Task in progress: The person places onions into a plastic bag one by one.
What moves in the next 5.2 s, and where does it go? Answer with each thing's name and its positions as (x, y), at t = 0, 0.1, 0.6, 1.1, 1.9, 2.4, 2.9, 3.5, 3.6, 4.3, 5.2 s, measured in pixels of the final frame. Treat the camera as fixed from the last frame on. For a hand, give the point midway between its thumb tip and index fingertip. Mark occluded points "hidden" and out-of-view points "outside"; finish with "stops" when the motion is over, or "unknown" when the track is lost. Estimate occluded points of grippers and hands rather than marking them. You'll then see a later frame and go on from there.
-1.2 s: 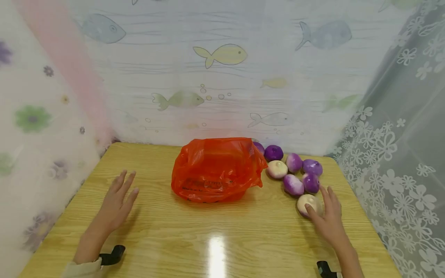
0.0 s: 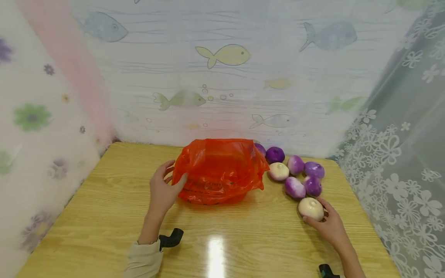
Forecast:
white onion with purple base: (311, 208) (311, 208) (311, 210) (303, 209) (278, 207) (253, 195) (235, 176) (218, 162) (213, 160) (205, 162) (202, 157)
right hand: (309, 206) (309, 206) (308, 207) (303, 209) (278, 207) (253, 195) (234, 177) (216, 163) (212, 161) (202, 163) (200, 156)

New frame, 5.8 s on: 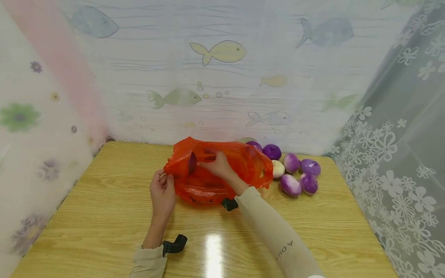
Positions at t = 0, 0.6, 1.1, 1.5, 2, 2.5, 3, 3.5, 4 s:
right hand: (199, 157) (209, 165) (264, 165) (303, 176) (312, 179) (308, 181) (309, 181) stops

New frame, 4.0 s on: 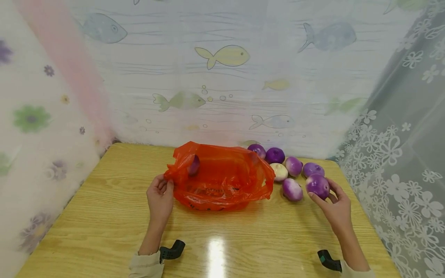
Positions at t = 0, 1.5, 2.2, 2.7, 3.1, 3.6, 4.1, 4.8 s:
purple onion: (317, 188) (285, 187) (260, 186) (242, 185) (232, 182) (222, 177) (213, 169) (210, 161)
right hand: (315, 185) (284, 187) (259, 186) (241, 186) (230, 182) (221, 176) (210, 167) (208, 160)

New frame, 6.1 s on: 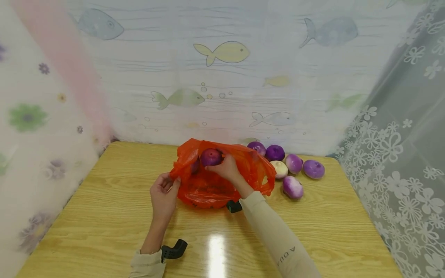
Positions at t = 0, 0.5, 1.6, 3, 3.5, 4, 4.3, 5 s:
right hand: (208, 157) (208, 157) (209, 165) (281, 169) (292, 177) (291, 183) stops

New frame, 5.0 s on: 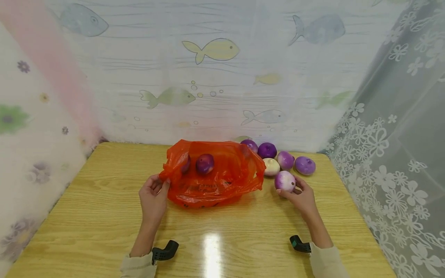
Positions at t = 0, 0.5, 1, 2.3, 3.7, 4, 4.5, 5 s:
purple and white onion: (284, 182) (285, 180) (281, 179) (243, 179) (219, 165) (219, 161) (221, 159) (224, 155)
right hand: (284, 182) (283, 180) (279, 179) (241, 179) (218, 164) (216, 161) (219, 158) (220, 154)

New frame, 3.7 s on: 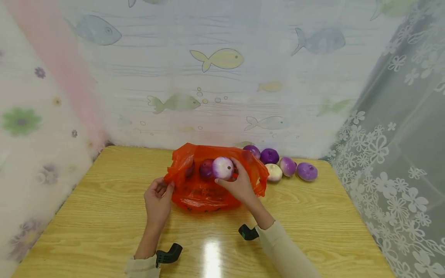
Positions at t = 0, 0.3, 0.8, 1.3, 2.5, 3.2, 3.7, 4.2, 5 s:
purple and white onion: (222, 168) (222, 165) (224, 163) (227, 159) (226, 164) stops
right hand: (221, 168) (220, 165) (222, 162) (224, 159) (226, 158) (229, 160) (248, 163) (276, 166) (300, 173)

